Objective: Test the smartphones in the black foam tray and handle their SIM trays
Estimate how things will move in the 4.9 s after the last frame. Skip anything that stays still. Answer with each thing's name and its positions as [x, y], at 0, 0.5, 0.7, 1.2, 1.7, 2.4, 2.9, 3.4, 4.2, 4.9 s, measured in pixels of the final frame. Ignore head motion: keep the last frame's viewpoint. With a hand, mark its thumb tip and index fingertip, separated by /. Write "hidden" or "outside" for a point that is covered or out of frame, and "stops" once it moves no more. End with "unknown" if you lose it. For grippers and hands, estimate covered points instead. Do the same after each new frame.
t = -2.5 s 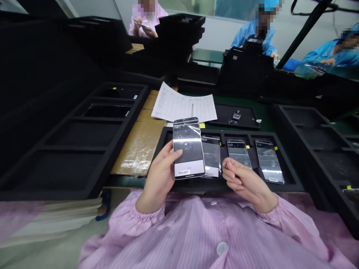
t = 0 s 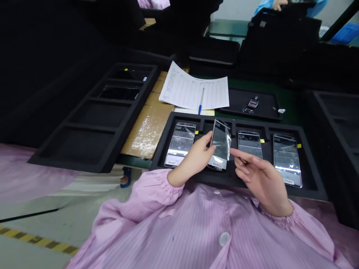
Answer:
smartphone with yellow tab: hidden [218, 135] [216, 131] [214, 131] [210, 125] [211, 129] [216, 133] [218, 148] [222, 143] [222, 143]
smartphone with yellow tab: [250, 149] [250, 149] [250, 149] [250, 149] [250, 149] [250, 149] [250, 149] [250, 149] [265, 155] [264, 131]
bunch of small metal SIM trays: [243, 161] [223, 169] [225, 165] [226, 161] [226, 161] [224, 163] [227, 166] [265, 156] [280, 169] [267, 165]
right hand: [247, 157]/[234, 151] [225, 167]/[228, 172] [227, 163]/[231, 169] [226, 161]/[229, 167] [224, 159]/[226, 168] [224, 165]/[224, 166] [221, 165]/[225, 170] [267, 151]/[264, 143] [286, 172]/[285, 167] [269, 168]/[267, 174]

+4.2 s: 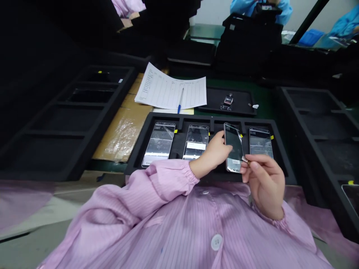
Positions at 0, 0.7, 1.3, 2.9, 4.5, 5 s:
smartphone with yellow tab: [233, 148] [220, 124] [218, 120] [223, 146] stops
smartphone with yellow tab: [261, 144] [261, 144] [261, 144] hidden [264, 144] [248, 142]
bunch of small metal SIM trays: [245, 160] [232, 157] [230, 159] [306, 158] hidden hidden
left hand: [234, 146]/[231, 133] [217, 124]/[210, 115] [217, 124]/[207, 111] unknown
right hand: [250, 162]/[249, 157] [232, 159]/[234, 166] [230, 159]/[234, 167] [309, 158]/[308, 147] [266, 167]/[262, 177] [285, 154]/[289, 145]

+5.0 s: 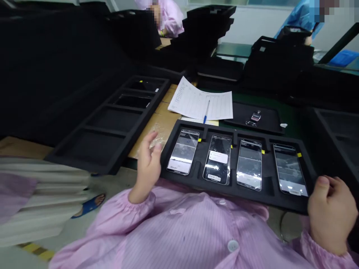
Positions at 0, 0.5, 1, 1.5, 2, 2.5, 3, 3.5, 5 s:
left hand: [159, 142]/[156, 132] [167, 145]/[171, 134] [176, 147]/[179, 136] [169, 147]/[175, 137] [176, 145]/[178, 145] [177, 145]/[177, 147] [183, 152]/[189, 146] [193, 160]/[204, 150] [182, 160]/[185, 153]

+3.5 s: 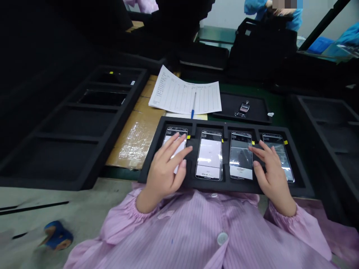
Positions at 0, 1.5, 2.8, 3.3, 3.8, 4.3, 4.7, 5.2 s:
left hand: [182, 162]/[193, 150] [171, 163]/[174, 154] [166, 187]/[180, 170] [158, 166]/[166, 147] [159, 150]/[159, 135] [157, 152]/[158, 137] stops
right hand: [255, 162]/[250, 149] [221, 173]/[213, 162] [263, 188]/[250, 181] [288, 173]/[274, 167] [279, 165]/[271, 160] stops

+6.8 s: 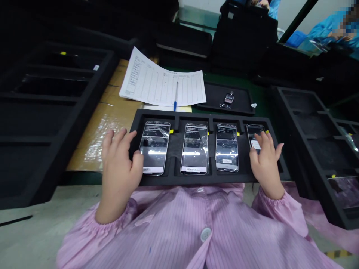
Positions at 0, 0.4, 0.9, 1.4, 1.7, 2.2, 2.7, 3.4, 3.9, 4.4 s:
smartphone with yellow tab: [154, 148] [154, 148] [154, 148] [156, 148] [181, 145] [175, 131] [159, 147] stops
smartphone with yellow tab: [195, 149] [195, 149] [195, 149] [195, 149] [195, 149] [195, 149] [195, 149] [202, 147] [208, 124] [200, 147]
bunch of small metal SIM trays: hidden hidden hidden hidden hidden hidden hidden [306, 182] [290, 169] [274, 156]
left hand: [139, 150]/[141, 130] [136, 154]/[136, 132] [147, 150]/[134, 128] [150, 134]/[157, 128] [168, 144]/[176, 129] [192, 145]/[165, 125] [167, 146]/[157, 124] [208, 150]/[197, 130] [223, 140]/[199, 120] [202, 148]/[195, 126]
right hand: [253, 149]/[259, 132] [252, 152]/[257, 136] [255, 152]/[257, 137] [274, 155]/[275, 143] [236, 181]/[228, 170] [203, 180]/[206, 187] [277, 158]/[271, 157] [305, 181]/[301, 191] [221, 171]/[217, 176] [275, 157]/[269, 168]

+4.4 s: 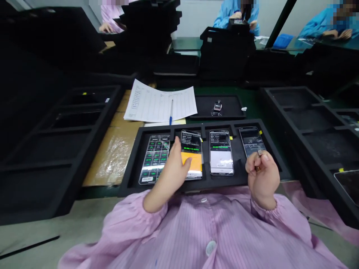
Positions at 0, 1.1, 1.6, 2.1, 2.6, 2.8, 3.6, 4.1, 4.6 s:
smartphone with yellow tab: [221, 152] [235, 130] [246, 128] [224, 150] stops
bunch of small metal SIM trays: [260, 155] hidden hidden [293, 170] [295, 165] [296, 155] [228, 106] stops
left hand: [193, 155]/[187, 136] [242, 148]/[224, 127] [249, 153]/[232, 126] [223, 153]/[217, 134] [233, 142]/[238, 123] [166, 138]/[164, 121] [132, 157]/[137, 149] [144, 141]/[129, 131] [167, 149]/[140, 130]
right hand: [260, 156]/[257, 168] [242, 172]/[244, 178] [245, 171]/[249, 181] [298, 164]/[294, 169] [300, 168]/[300, 173] [294, 151]/[298, 158] [231, 93]/[234, 105] [228, 158]/[232, 142] [229, 161]/[233, 141]

